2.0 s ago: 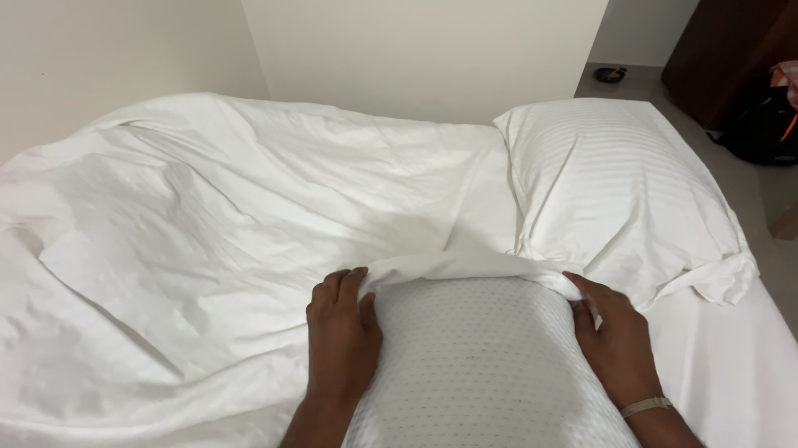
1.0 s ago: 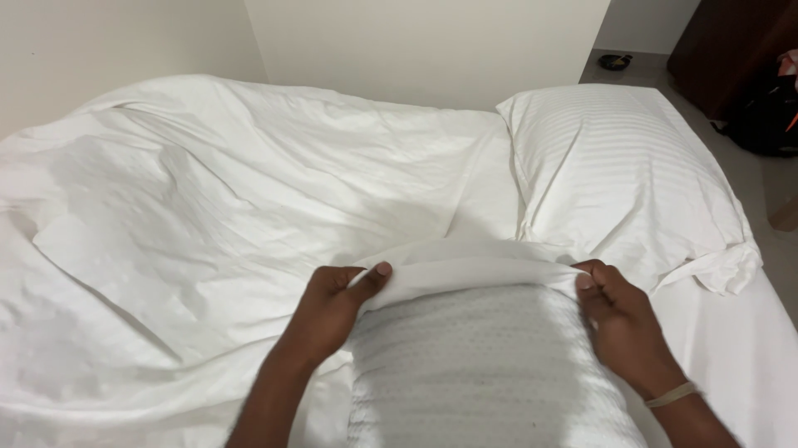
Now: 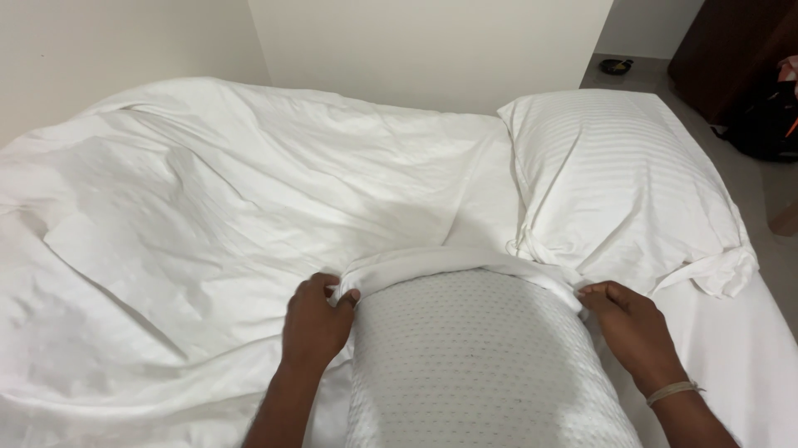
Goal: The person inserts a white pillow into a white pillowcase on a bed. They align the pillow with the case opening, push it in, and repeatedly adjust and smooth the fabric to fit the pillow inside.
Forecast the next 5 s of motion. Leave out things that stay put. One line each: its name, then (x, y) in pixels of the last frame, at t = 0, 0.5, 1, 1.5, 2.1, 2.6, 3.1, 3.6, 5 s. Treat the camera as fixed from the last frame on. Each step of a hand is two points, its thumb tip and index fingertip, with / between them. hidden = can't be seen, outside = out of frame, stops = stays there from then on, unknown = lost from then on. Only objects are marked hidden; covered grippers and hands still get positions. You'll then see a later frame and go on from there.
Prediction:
white dotted pillow: (476, 367) (479, 365) (501, 357) (462, 364) (459, 383) (477, 373) (472, 365) (473, 366) (472, 396)
white pillowcase: (459, 259) (463, 255) (480, 236) (459, 276) (455, 263) (470, 283) (462, 277) (469, 274) (475, 276)
left hand: (355, 293)/(335, 285) (354, 307)/(343, 295) (379, 291)/(369, 304) (340, 322)/(350, 321) (339, 332)/(350, 312) (344, 347)/(341, 327) (345, 323)/(331, 287) (359, 301)/(333, 295) (347, 273)/(330, 273)
right hand: (588, 297)/(578, 301) (584, 306)/(576, 306) (609, 346)/(598, 331) (568, 322)/(552, 325) (570, 330)/(560, 309) (587, 303)/(566, 293) (584, 287)/(561, 290) (574, 307)/(580, 308) (618, 275)/(616, 273)

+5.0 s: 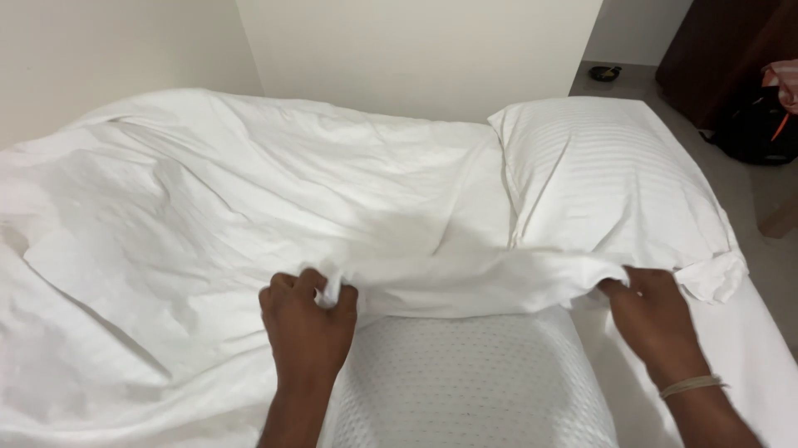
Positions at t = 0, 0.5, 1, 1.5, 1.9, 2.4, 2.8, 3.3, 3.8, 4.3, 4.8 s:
white pillowcase: (471, 284) (490, 281) (471, 321) (469, 325) (456, 277) (454, 308) (461, 307) (463, 283) (481, 303) (467, 310) (469, 307)
left hand: (342, 284)/(325, 284) (330, 288)/(345, 265) (306, 339)/(301, 299) (333, 372)/(324, 352) (281, 300)/(269, 262) (324, 326)/(317, 296) (308, 331)/(303, 309) (241, 259)/(293, 263) (290, 303)/(278, 285) (302, 317)/(288, 308) (308, 326)/(299, 311)
right hand: (614, 280)/(612, 278) (636, 292)/(625, 269) (630, 339)/(637, 322) (623, 362)/(620, 355) (633, 317)/(627, 293) (599, 335)/(592, 297) (615, 331)/(604, 303) (663, 322)/(632, 309) (669, 299)/(681, 278) (632, 325)/(623, 320) (625, 317)/(635, 304)

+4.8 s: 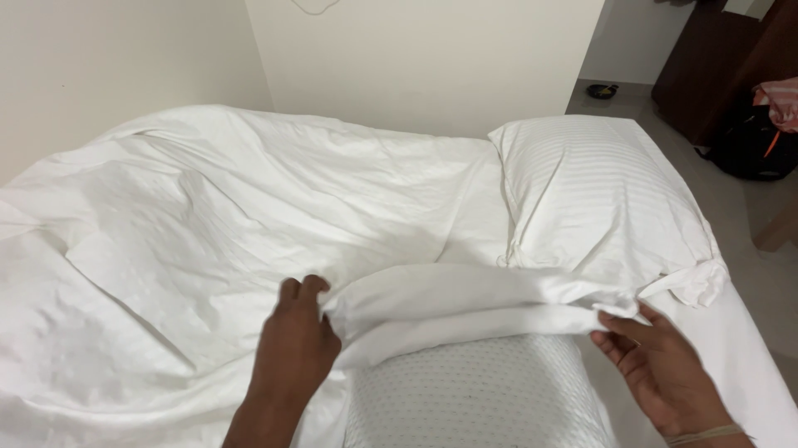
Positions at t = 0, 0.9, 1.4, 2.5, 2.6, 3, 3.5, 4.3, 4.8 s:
white pillowcase: (471, 306) (461, 313) (471, 303) (475, 374) (479, 375) (466, 370) (483, 375) (475, 344) (463, 346)
left hand: (327, 320)/(318, 307) (318, 309)/(316, 303) (309, 321)/(330, 264) (360, 369)/(334, 355) (355, 379)/(341, 354) (327, 307)/(326, 305) (335, 336)/(318, 327) (320, 298)/(312, 286) (343, 358)/(347, 333)
right hand: (612, 317)/(622, 306) (605, 336)/(592, 316) (625, 323)/(621, 291) (622, 328)/(603, 347) (606, 338)/(594, 350) (596, 324)/(590, 343) (611, 320)/(614, 319) (651, 304)/(641, 292) (599, 378)/(588, 349)

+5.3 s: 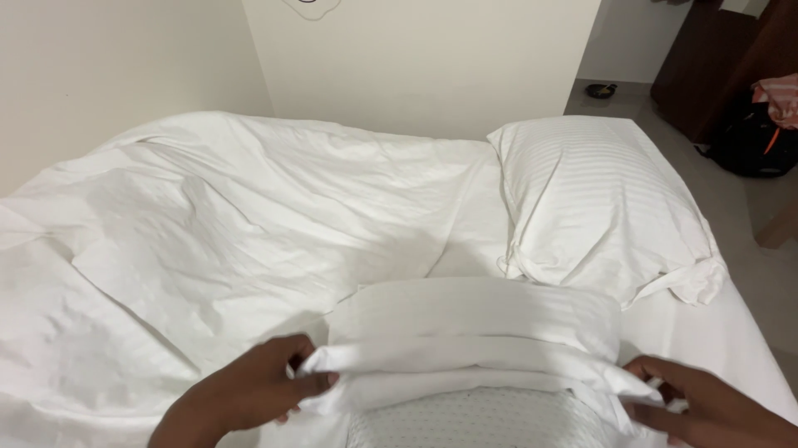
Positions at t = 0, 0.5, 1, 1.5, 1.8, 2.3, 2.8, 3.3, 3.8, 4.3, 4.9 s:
white pillowcase: (474, 342) (493, 270) (472, 322) (482, 314) (475, 327) (473, 320) (470, 325) (495, 308) (479, 285) (478, 312) (476, 320)
left hand: (336, 374)/(318, 372) (316, 286)/(304, 259) (328, 353)/(334, 319) (320, 333)/(322, 291) (328, 354)/(310, 349) (321, 334)/(307, 330) (313, 340)/(306, 317) (299, 309)/(290, 297) (313, 282)/(323, 244) (327, 336)/(332, 327) (317, 338)/(319, 328)
right hand: (631, 406)/(623, 378) (693, 294)/(701, 271) (609, 355)/(617, 327) (642, 340)/(629, 309) (642, 357)/(630, 330) (639, 357)/(626, 329) (628, 344)/(631, 324) (681, 321)/(697, 291) (642, 277)/(613, 267) (626, 343)/(630, 327) (642, 339)/(632, 324)

